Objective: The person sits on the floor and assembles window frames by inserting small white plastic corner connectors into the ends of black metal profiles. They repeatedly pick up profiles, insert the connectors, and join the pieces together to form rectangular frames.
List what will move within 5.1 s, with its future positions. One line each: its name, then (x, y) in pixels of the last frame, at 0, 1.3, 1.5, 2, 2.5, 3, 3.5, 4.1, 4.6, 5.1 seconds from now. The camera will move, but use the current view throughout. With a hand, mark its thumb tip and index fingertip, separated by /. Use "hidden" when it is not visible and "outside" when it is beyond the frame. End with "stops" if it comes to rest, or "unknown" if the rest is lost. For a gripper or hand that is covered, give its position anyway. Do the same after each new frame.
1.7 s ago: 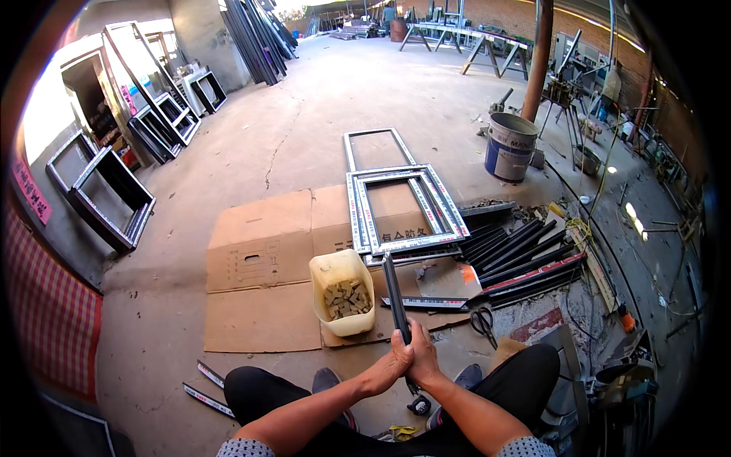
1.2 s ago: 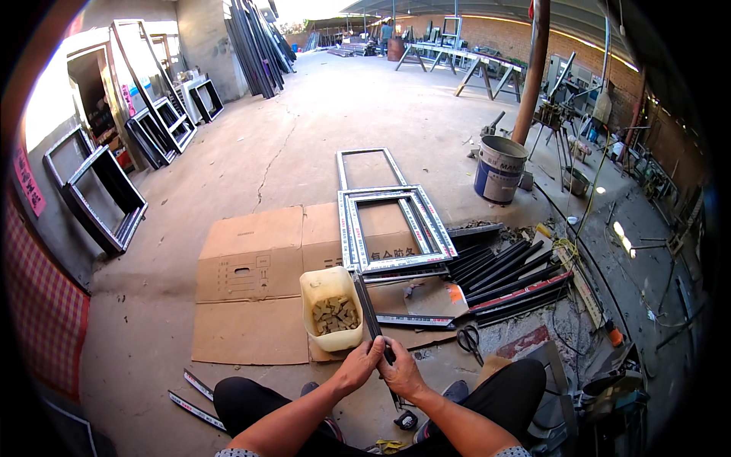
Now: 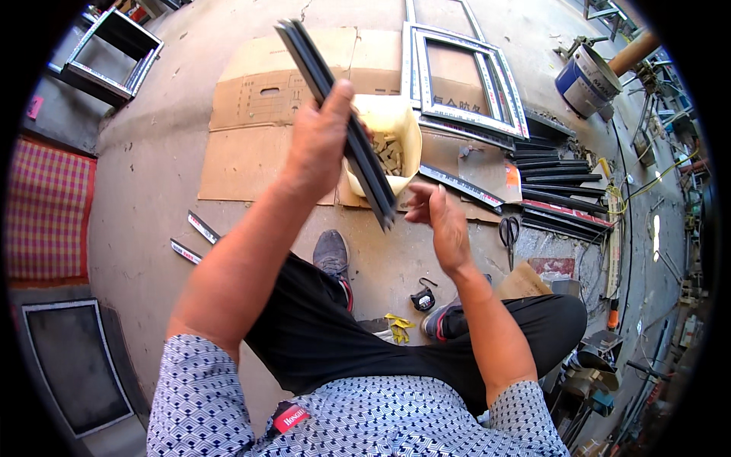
black metal profiles: (340, 120) (269, 103) (269, 100) (274, 102) (280, 104) (294, 104) (311, 94) (339, 121) (358, 126) (363, 126)
white plastic corner connector: hidden hidden hidden hidden (375, 151) (385, 128) (420, 133) (460, 196) (431, 203) (419, 211)
white plastic corner connector: hidden hidden hidden hidden hidden hidden (432, 138) (464, 205) (442, 212) (437, 221)
left hand: (351, 86)/(353, 105) (257, 68)/(278, 76) (256, 69)/(278, 75) (264, 64)/(281, 73) (270, 57)/(279, 72) (286, 59)/(293, 70) (306, 50)/(310, 70) (333, 72)/(334, 88) (352, 74)/(354, 92) (358, 73)/(359, 92)
right hand: (438, 191)/(411, 188) (379, 155)/(372, 145) (381, 154)/(374, 145) (385, 157)/(380, 148) (372, 153)/(380, 147) (393, 123)/(385, 127) (448, 133)/(415, 124) (465, 192)/(460, 194) (439, 214)/(442, 209) (428, 227)/(433, 213)

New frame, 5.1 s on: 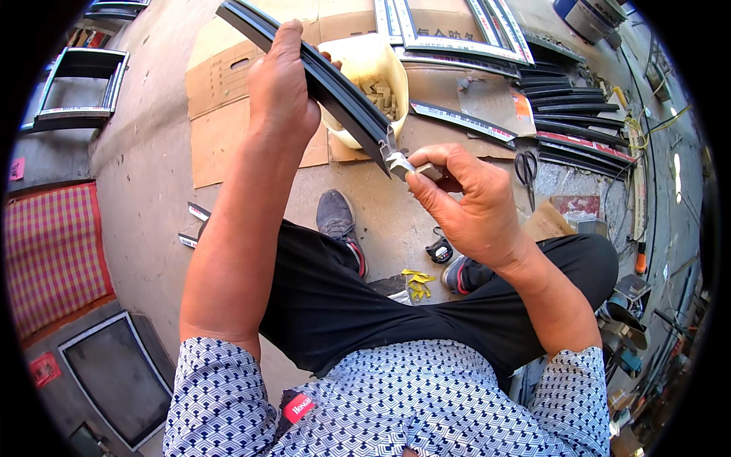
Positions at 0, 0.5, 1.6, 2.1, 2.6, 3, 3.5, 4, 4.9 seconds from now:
black metal profiles: (316, 77) (312, 70) (300, 67) (300, 67) (315, 73) (306, 68) (297, 69) (302, 71) (321, 85)
white plastic corner connector: (399, 163) (394, 159) (401, 132) (407, 129) (401, 138) (400, 131) (413, 129) (414, 127) (406, 145)
white plastic corner connector: (424, 173) (418, 169) (429, 146) (431, 140) (427, 145) (426, 137) (476, 120) (449, 142) (439, 160)
left hand: (293, 21)/(300, 41) (288, 22)/(296, 39) (265, 25)/(278, 38) (263, 27)/(277, 43) (275, 24)/(290, 44) (272, 25)/(291, 46) (265, 25)/(281, 42) (266, 26)/(281, 42) (284, 29)/(297, 51)
right hand: (413, 181)/(418, 163) (407, 178)/(414, 161) (417, 153)/(422, 132) (419, 148)/(426, 127) (417, 152)/(420, 134) (414, 146)/(416, 128) (476, 124)/(470, 109) (431, 144)/(433, 123) (405, 158)/(421, 148)

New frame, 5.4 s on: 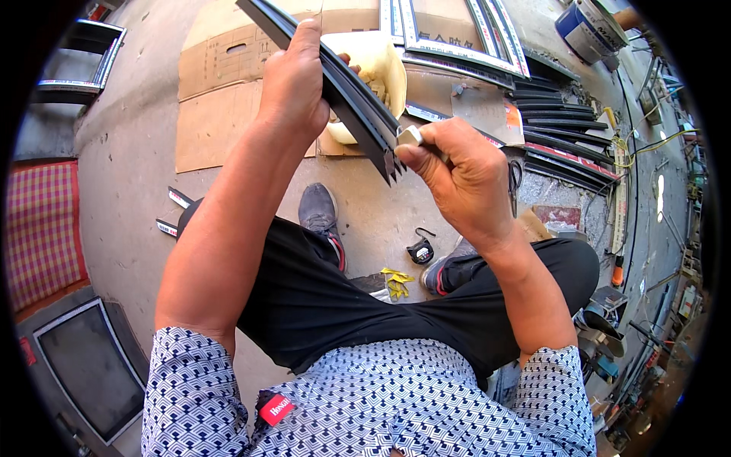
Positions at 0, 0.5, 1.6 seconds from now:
black metal profiles: (329, 78) (310, 64) (311, 59)
white plastic corner connector: (409, 137) (398, 95) (409, 102)
white plastic corner connector: (438, 149) (435, 139) (408, 139)
left hand: (312, 20)/(324, 44) (273, 16)/(290, 30) (274, 20)/(295, 33)
right hand: (403, 152)/(423, 144) (432, 149)/(444, 119) (412, 149)/(422, 150)

